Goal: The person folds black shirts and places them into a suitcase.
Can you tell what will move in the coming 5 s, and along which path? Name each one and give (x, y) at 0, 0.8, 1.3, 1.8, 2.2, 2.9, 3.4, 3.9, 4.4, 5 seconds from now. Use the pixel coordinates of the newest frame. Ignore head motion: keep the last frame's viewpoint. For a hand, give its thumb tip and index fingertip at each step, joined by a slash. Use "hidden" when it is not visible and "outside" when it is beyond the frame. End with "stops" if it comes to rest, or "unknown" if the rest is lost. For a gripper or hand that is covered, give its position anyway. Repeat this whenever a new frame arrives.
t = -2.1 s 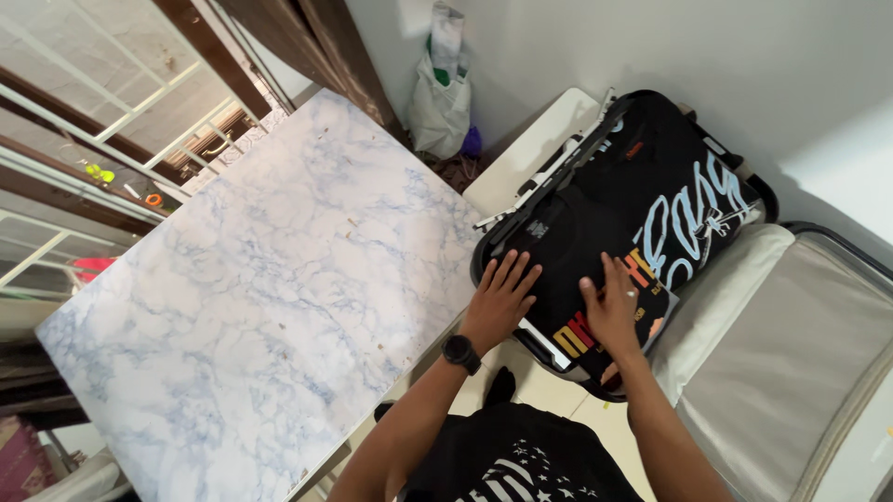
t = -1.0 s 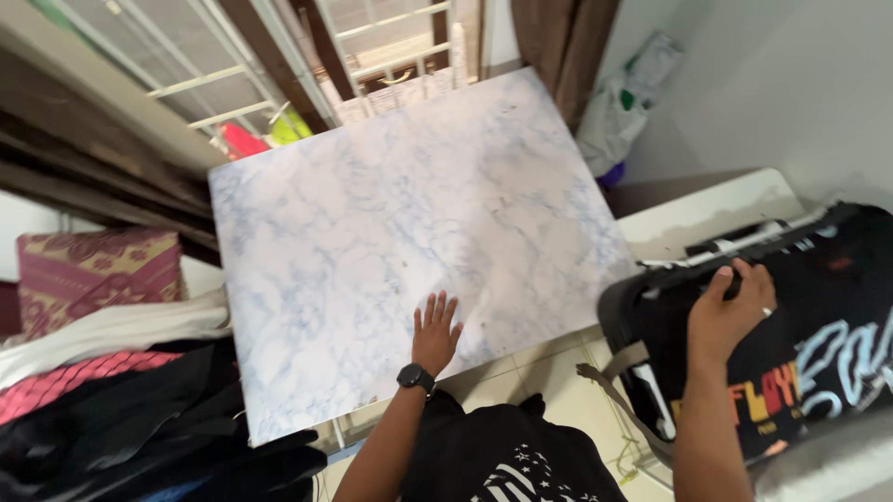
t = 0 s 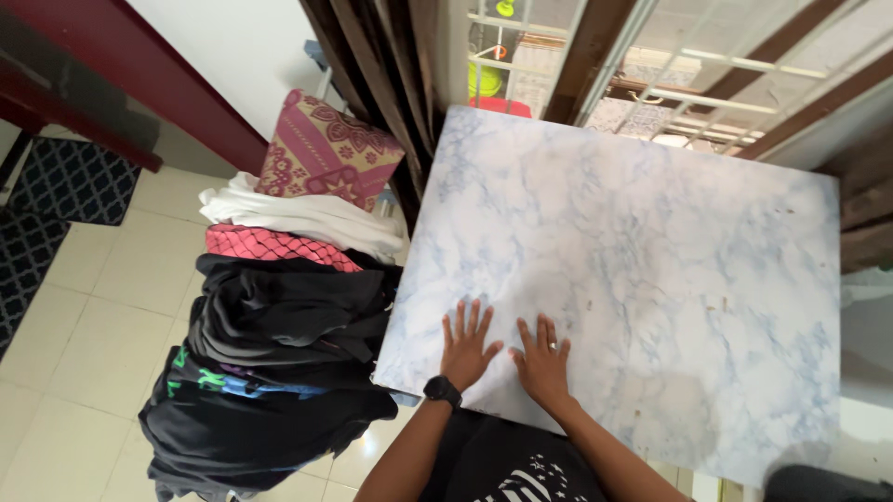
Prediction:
left hand: (502, 344)/(488, 308) (500, 343)/(489, 307) (493, 345)/(487, 312) (390, 352)/(387, 335) (267, 413)/(264, 400) (205, 474)/(172, 479) (240, 407)/(233, 397) (193, 348)/(172, 342) (182, 368)/(160, 357) (176, 387)/(171, 374)
right hand: (511, 352)/(520, 320) (507, 353)/(520, 322) (504, 354)/(517, 323) (439, 351)/(438, 322) (365, 375)/(355, 347) (331, 411)/(322, 385) (278, 359)/(274, 340) (269, 341)/(271, 336) (302, 371)/(303, 357) (237, 363)/(238, 353)

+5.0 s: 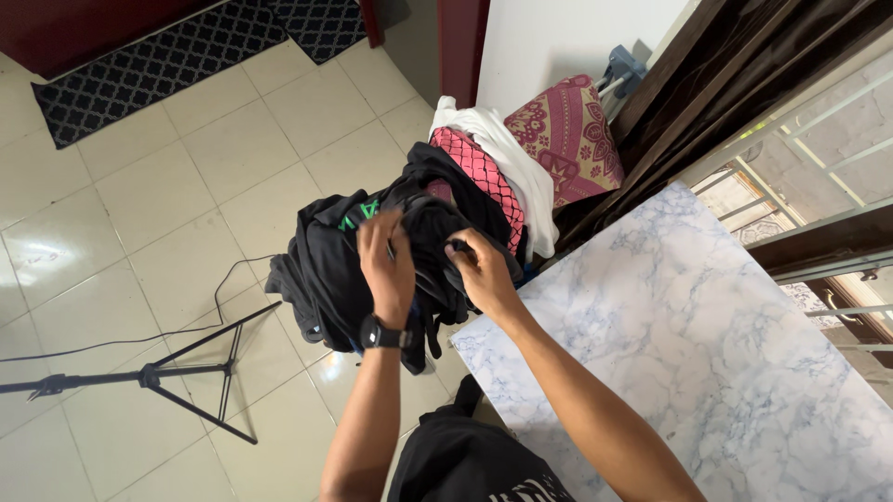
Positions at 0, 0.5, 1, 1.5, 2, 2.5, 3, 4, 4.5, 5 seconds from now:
black T-shirt with blue, green and yellow print: (356, 265) (363, 262) (365, 264) (362, 260) (366, 264) (369, 260) (397, 256) (442, 264) (438, 277) (484, 324)
left hand: (399, 234)/(406, 221) (401, 193)/(396, 194) (382, 191)/(373, 195) (404, 203)/(398, 200) (424, 226)/(408, 201) (413, 175)/(410, 172) (406, 236)/(394, 219) (520, 316)/(518, 293) (580, 346)/(578, 326) (383, 275)/(357, 258)
right hand: (447, 251)/(449, 242) (462, 248)/(461, 251) (473, 275)/(472, 278) (505, 268)/(504, 271) (506, 258)/(504, 249) (440, 263)/(449, 226) (466, 220)/(454, 215) (513, 329)/(504, 306) (582, 343)/(600, 332) (610, 321)/(590, 298)

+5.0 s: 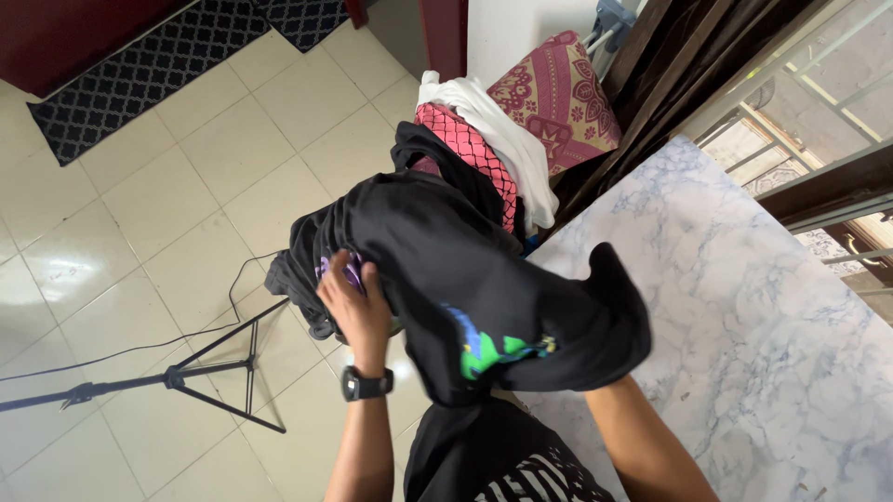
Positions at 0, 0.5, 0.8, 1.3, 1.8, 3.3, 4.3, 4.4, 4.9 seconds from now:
black T-shirt with blue, green and yellow print: (481, 307) (673, 337) (737, 397) (693, 391) (693, 381) (780, 446) (833, 445) (841, 418) (722, 352)
left hand: (371, 267)/(344, 252) (568, 327)/(566, 321) (637, 342)/(642, 325) (728, 348)/(753, 337) (764, 458)/(788, 457) (687, 307)/(724, 294) (793, 241)/(819, 182) (819, 242)/(859, 185) (601, 297)/(602, 266)
right hand: (597, 290)/(574, 268) (780, 287)/(762, 256) (888, 396)/(874, 363) (721, 469)/(710, 460) (748, 445)/(742, 405) outside outside outside (782, 459)/(816, 464)

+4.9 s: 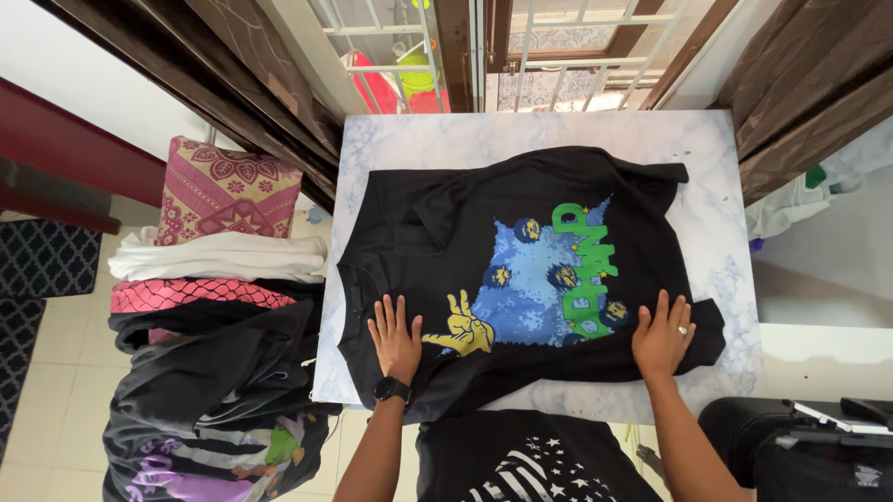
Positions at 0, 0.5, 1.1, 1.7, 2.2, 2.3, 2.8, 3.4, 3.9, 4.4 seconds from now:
black T-shirt with blue, green and yellow print: (530, 276) (541, 294) (525, 295) (528, 283) (524, 283) (528, 288) (531, 295) stops
left hand: (419, 317)/(399, 296) (435, 337)/(419, 320) (438, 254)/(434, 263) (425, 279)/(405, 260) (418, 309)/(402, 289) (419, 317)/(402, 297) (426, 280)/(412, 266) (428, 271)/(411, 255) stops
right hand: (642, 309)/(664, 291) (679, 334)/(696, 318) (601, 313)/(613, 299) (606, 308)/(619, 295) (624, 340)/(645, 325) (628, 354)/(648, 339) (697, 248)/(711, 247) (731, 226)/(751, 216) (684, 266)/(710, 253) (682, 314)/(693, 313)

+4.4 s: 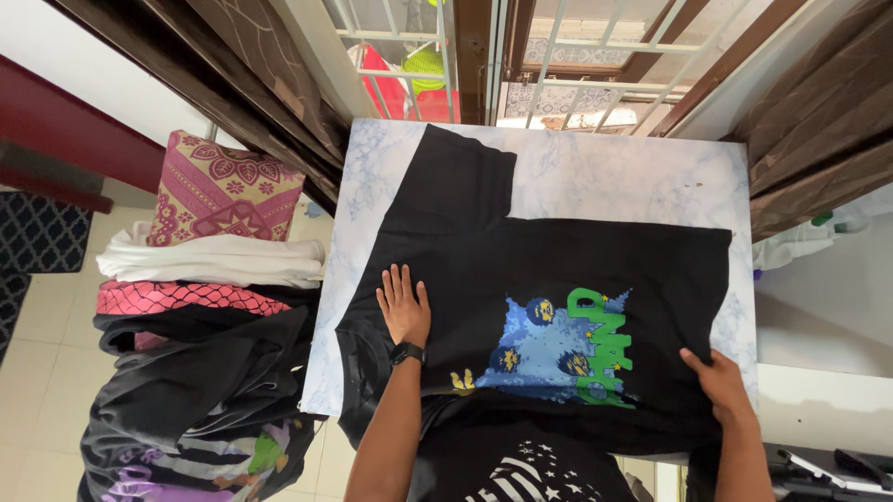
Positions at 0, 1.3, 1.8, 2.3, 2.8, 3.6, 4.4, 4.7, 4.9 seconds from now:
black T-shirt with blue, green and yellow print: (530, 310) (530, 315) (528, 310) (526, 315) (521, 307) (519, 289) (522, 279) stops
left hand: (420, 283)/(403, 265) (419, 283)/(403, 265) (415, 280)/(397, 263) (405, 280)/(385, 262) (404, 279)/(387, 260) (415, 233)/(401, 210) (398, 317)/(380, 297) (394, 316)/(379, 295) (390, 316)/(376, 296)
right hand: (680, 347)/(691, 344) (729, 345)/(768, 362) (714, 375)/(742, 349) (715, 371)/(752, 369) (592, 267)/(608, 241) (583, 234)/(595, 199) (665, 343)/(690, 331) (680, 371)/(716, 365) (693, 372)/(720, 364)

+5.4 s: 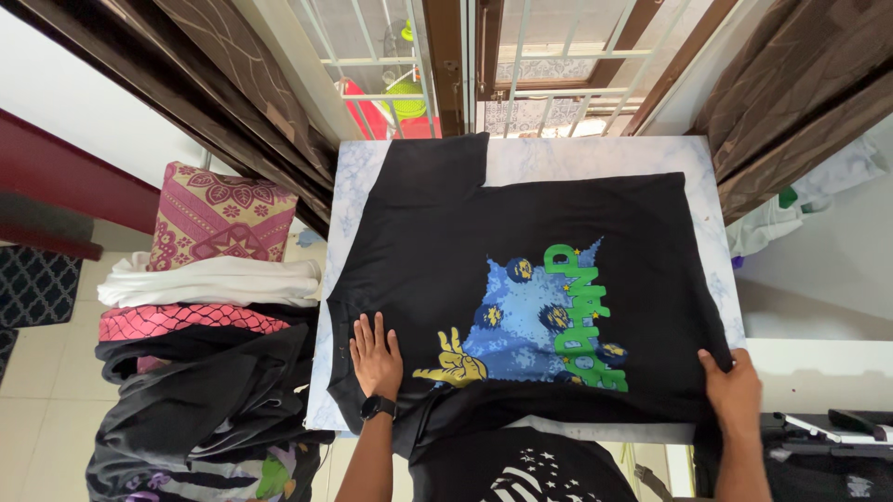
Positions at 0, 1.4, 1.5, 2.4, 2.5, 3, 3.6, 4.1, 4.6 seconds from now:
black T-shirt with blue, green and yellow print: (523, 293) (525, 302) (525, 302) (526, 306) (528, 309) (529, 318) (526, 312) (526, 316) (538, 289)
left hand: (391, 332)/(377, 312) (467, 403)/(468, 391) (472, 397)/(478, 373) (437, 334)/(425, 307) (437, 338)/(423, 311) (430, 353)/(417, 330) (439, 205)/(432, 184) (428, 212)/(421, 191) (410, 141)/(399, 136)
right hand: (705, 350)/(724, 359) (552, 376)/(551, 346) (533, 367)/(532, 331) (594, 331)/(607, 305) (597, 337)/(610, 311) (607, 347)/(623, 326) (654, 222)/(659, 196) (657, 236)/(661, 226) (691, 194)/(692, 191)

